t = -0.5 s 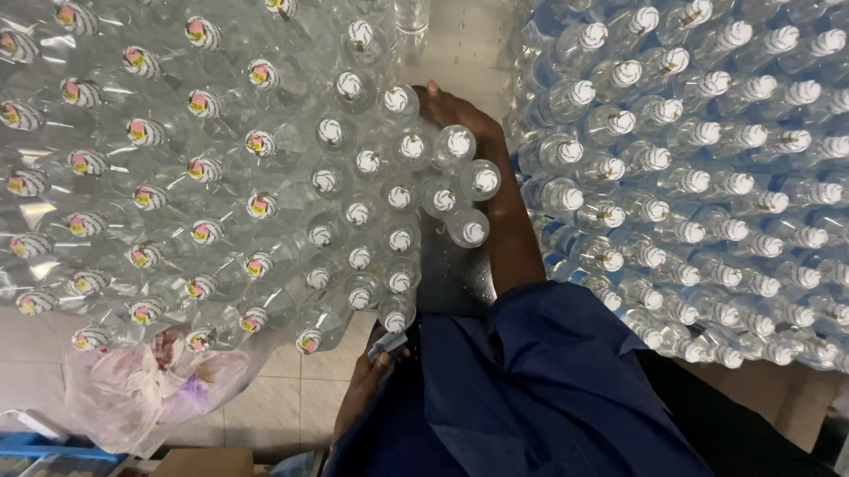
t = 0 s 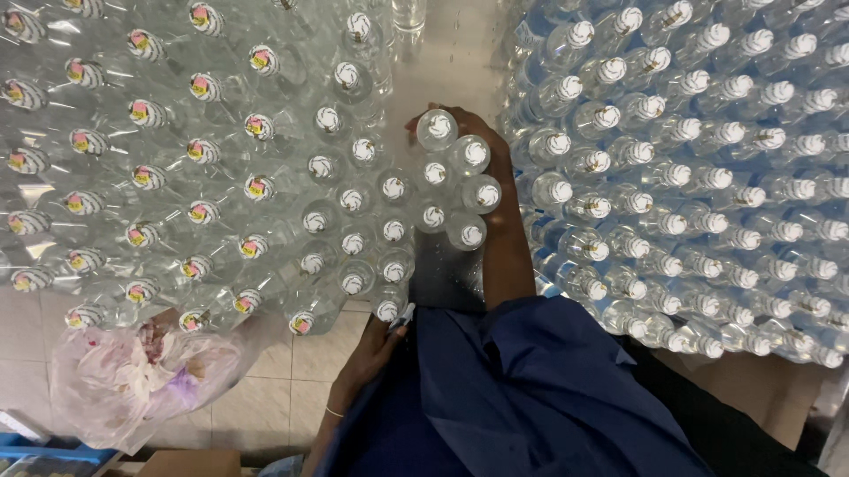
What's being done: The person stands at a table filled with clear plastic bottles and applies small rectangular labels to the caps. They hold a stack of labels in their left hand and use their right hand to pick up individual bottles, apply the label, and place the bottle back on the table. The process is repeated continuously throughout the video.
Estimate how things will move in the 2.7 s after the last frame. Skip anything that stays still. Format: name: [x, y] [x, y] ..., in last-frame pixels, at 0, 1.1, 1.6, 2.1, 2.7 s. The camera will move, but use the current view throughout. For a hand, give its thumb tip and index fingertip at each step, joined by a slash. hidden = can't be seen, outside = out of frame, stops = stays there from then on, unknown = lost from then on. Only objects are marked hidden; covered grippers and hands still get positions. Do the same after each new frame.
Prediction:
stack of small labels: [402, 317] [407, 325] [394, 343] [399, 371] [468, 378]
clear bottle with white cap: [482, 196] [465, 272] [461, 268] [467, 273] [487, 320]
clear bottle with white cap: [436, 131] [461, 192] [465, 177] stops
clear bottle with white cap: [470, 156] [464, 227] [464, 215] stops
clear bottle with white cap: [434, 176] [430, 213] [430, 195] stops
clear bottle with white cap: [431, 217] [431, 247] [431, 238] stops
clear bottle with white cap: [466, 233] [441, 299] [435, 288] stops
left hand: [407, 333]/[407, 308] [417, 342]/[429, 315] [400, 349]/[410, 353] [401, 358]/[428, 363] [475, 368]/[493, 372]
right hand: [422, 118]/[400, 118] [465, 186]/[440, 179] [469, 294]/[483, 268] [439, 297]/[474, 267] [477, 382]/[490, 365]

